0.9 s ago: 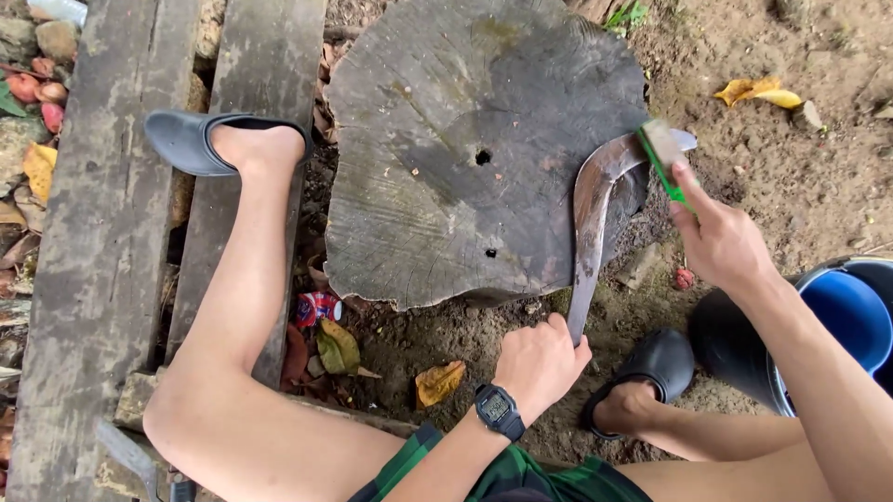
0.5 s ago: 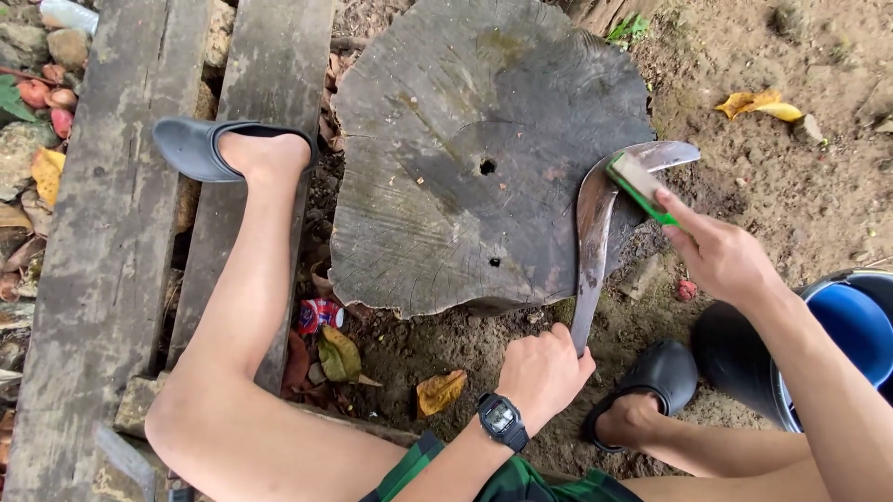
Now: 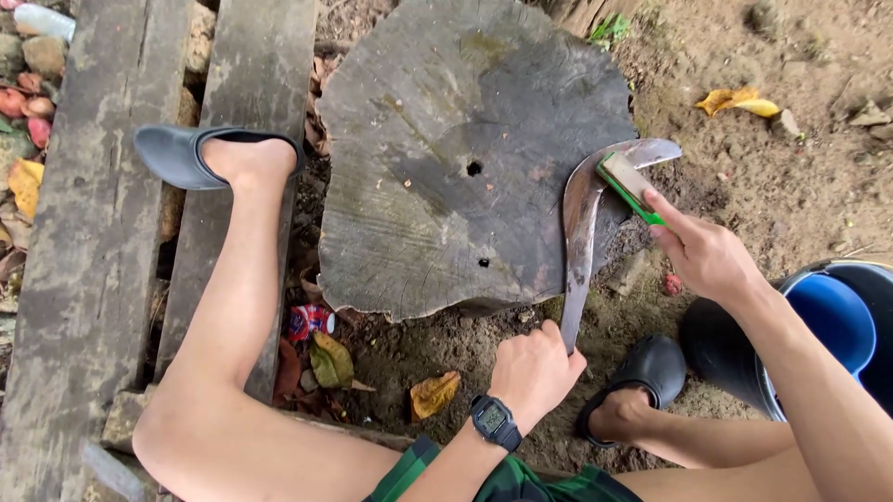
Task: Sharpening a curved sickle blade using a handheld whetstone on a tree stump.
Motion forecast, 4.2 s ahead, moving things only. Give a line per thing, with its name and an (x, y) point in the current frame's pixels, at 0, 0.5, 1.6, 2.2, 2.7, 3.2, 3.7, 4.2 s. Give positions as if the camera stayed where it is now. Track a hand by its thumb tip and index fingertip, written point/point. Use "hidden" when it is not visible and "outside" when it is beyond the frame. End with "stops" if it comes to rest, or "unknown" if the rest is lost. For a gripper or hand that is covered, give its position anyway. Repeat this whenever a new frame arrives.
whetstone with green handle: (629, 185) (630, 186) (670, 164) (642, 181) (613, 178) (598, 231) (595, 221) (615, 175)
left hand: (576, 348)/(550, 351) (587, 347)/(590, 347) (576, 334)/(596, 341) stops
right hand: (663, 228)/(658, 184) (669, 226)/(663, 180) (666, 219)/(664, 175) (669, 218)/(671, 174) (655, 213)/(644, 170) (642, 260)/(626, 220) (634, 262)/(617, 222) (641, 224)/(628, 183)

